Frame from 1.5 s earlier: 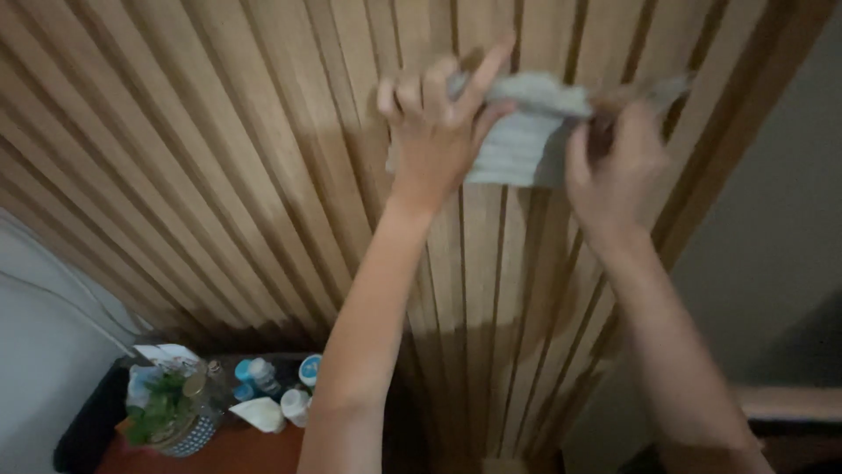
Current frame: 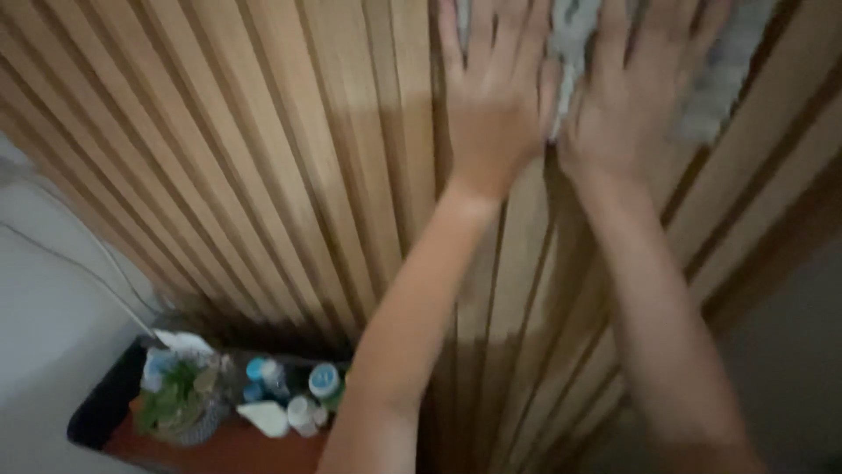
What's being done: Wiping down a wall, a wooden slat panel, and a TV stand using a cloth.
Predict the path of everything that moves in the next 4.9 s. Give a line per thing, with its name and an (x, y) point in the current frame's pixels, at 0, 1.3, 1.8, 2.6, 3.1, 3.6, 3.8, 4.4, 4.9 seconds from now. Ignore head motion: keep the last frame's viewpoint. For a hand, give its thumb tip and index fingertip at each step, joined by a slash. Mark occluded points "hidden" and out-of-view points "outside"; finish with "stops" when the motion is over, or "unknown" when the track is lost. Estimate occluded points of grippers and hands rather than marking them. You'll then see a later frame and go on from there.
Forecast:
light gray cleaning cloth: (599, 53) (513, 108) (493, 205) (420, 107) (407, 103) outside (380, 17) (387, 57) (405, 101)
left hand: (544, 47)/outside (455, 111)/(452, 53) (450, 215)/(454, 168) (410, 124)/(381, 68) (408, 140)/(352, 75) (348, 27)/outside (360, 52)/outside (370, 76)/(331, 9) (383, 122)/(354, 65)
right hand: (577, 37)/outside (516, 125)/(522, 78) (511, 213)/(512, 205) (421, 138)/(431, 88) (450, 156)/(426, 118) (385, 64)/outside (392, 83)/(393, 12) (399, 117)/(401, 55) (409, 153)/(415, 95)

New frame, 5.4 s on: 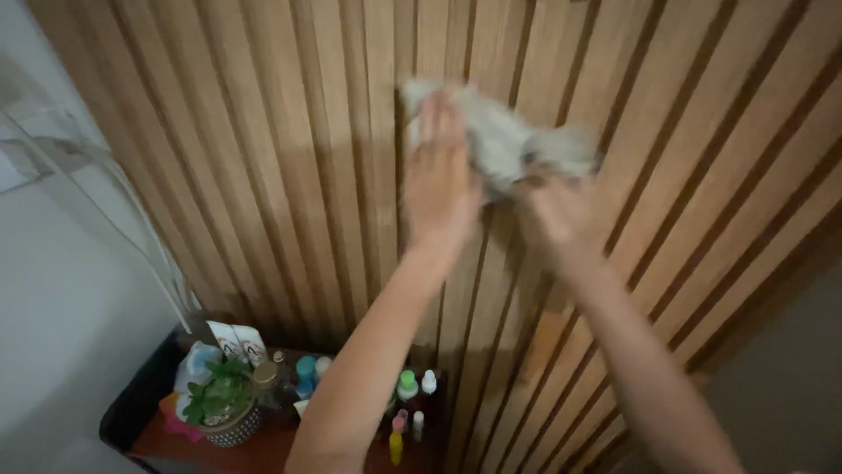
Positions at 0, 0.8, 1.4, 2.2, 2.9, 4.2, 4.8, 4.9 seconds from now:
light gray cleaning cloth: (497, 142) (601, 139) (580, 184) (662, 210) hidden (614, 176) (527, 342) (526, 336)
left hand: (467, 161)/(451, 98) (575, 152)/(565, 104) (557, 192)/(560, 151) (633, 231)/(638, 188) unknown
right hand: (526, 194)/(525, 186) (593, 182)/(629, 136) (611, 237)/(604, 209) (637, 247)/(667, 218) unknown

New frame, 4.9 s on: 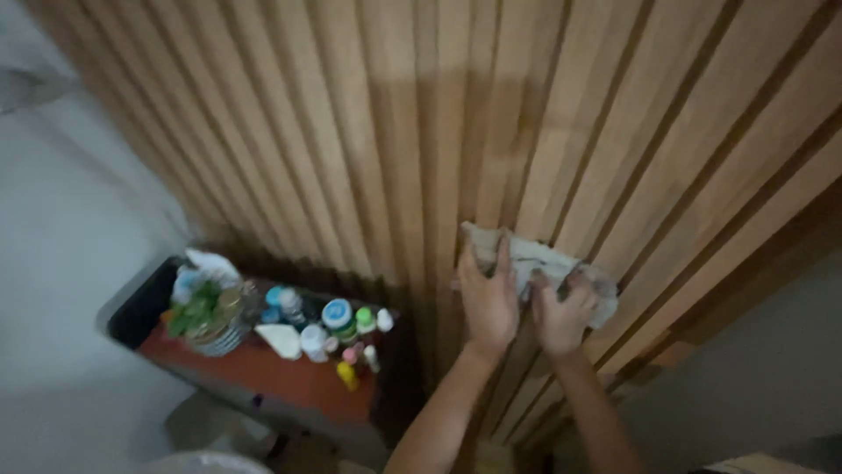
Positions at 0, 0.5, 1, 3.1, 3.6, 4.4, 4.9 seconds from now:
light gray cleaning cloth: (537, 271) outside (501, 181) outside (352, 166) outside outside
left hand: (513, 267)/(505, 233) outside (459, 195)/(454, 155) outside (341, 187)/(311, 146) outside/(547, 473) outside
right hand: (541, 288)/(541, 269) outside (489, 213)/(494, 182) (331, 24)/outside (381, 204)/(357, 172) outside outside

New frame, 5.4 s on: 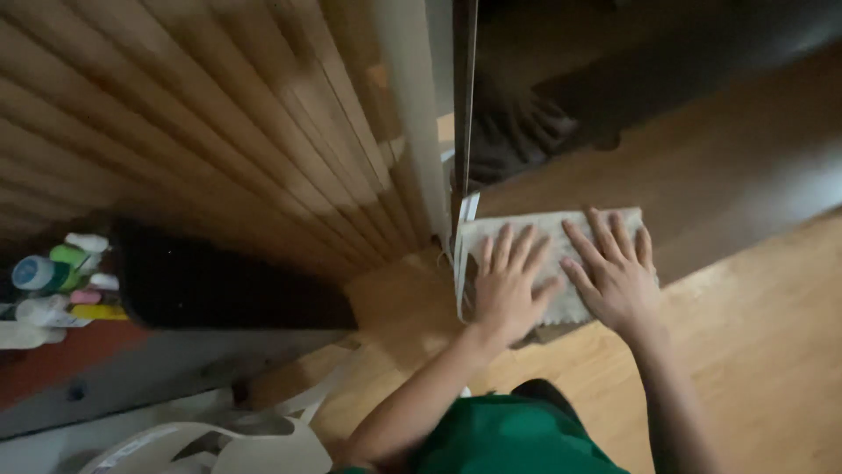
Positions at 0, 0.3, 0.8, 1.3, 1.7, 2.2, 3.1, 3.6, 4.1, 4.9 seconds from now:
light gray cleaning cloth: (553, 263) (585, 223) (632, 241) (610, 211) (692, 257) (728, 235) (799, 179) outside outside outside
left hand: (565, 275)/(546, 226) (597, 230)/(570, 183) (650, 235)/(604, 208) (603, 197)/(561, 186) (694, 257)/(656, 215) (725, 234)/(684, 199) (803, 181)/(763, 150) outside/(833, 146) outside outside
right hand: (564, 264)/(569, 221) (595, 213)/(596, 166) (647, 237)/(646, 186) (612, 210)/(597, 172) (693, 268)/(673, 219) (733, 243)/(706, 201) (802, 186)/(768, 149) outside outside outside

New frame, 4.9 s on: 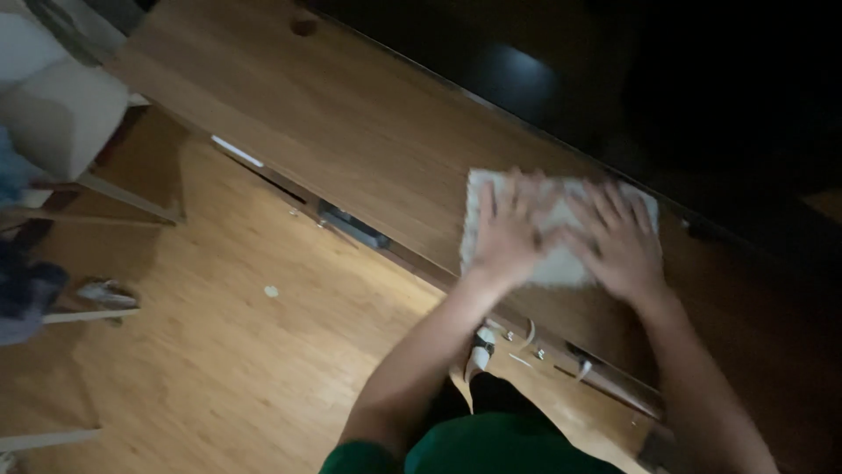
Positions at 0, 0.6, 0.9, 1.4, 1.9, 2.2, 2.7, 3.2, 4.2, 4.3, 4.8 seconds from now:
light gray cleaning cloth: (560, 229) (667, 260) (648, 272) (515, 258) (395, 149) (377, 157) (319, 139) (274, 40) (350, 141) (346, 113) (427, 199)
left hand: (567, 231)/(555, 183) (682, 273)/(675, 225) (658, 280)/(656, 233) (510, 255)/(507, 215) (388, 140)/(378, 105) (379, 152)/(365, 115) (308, 127)/(288, 94) (273, 31)/outside (344, 135)/(319, 96) (346, 107)/(315, 66) (423, 194)/(394, 159)
right hand: (566, 238)/(571, 193) (685, 265)/(711, 229) (668, 294)/(693, 245) (523, 278)/(538, 223) (403, 159)/(403, 115) (385, 173)/(383, 134) (325, 159)/(314, 114) (278, 48)/(283, 7) (362, 162)/(355, 115) (369, 134)/(361, 87) (436, 219)/(429, 175)

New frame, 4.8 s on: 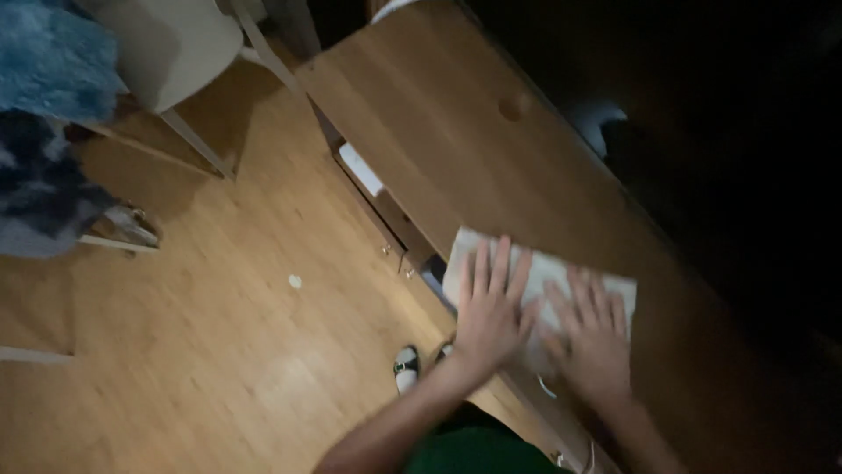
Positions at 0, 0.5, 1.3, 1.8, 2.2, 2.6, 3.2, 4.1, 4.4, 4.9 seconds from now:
light gray cleaning cloth: (542, 305) (558, 353) (685, 438) outside outside outside (603, 352) (442, 99) (456, 168) (426, 134)
left hand: (542, 300)/(524, 250) (563, 349)/(548, 295) (708, 444)/(681, 376) outside/(733, 448) outside/(777, 462) outside (603, 350)/(603, 300) (453, 87)/(434, 47) (452, 154)/(426, 110) (420, 116)/(396, 72)
right hand: (541, 328)/(551, 280) (556, 387)/(568, 339) (690, 470)/(706, 418) outside outside outside (601, 375)/(636, 320) (458, 98)/(469, 55) (463, 172)/(465, 124) (431, 142)/(436, 93)

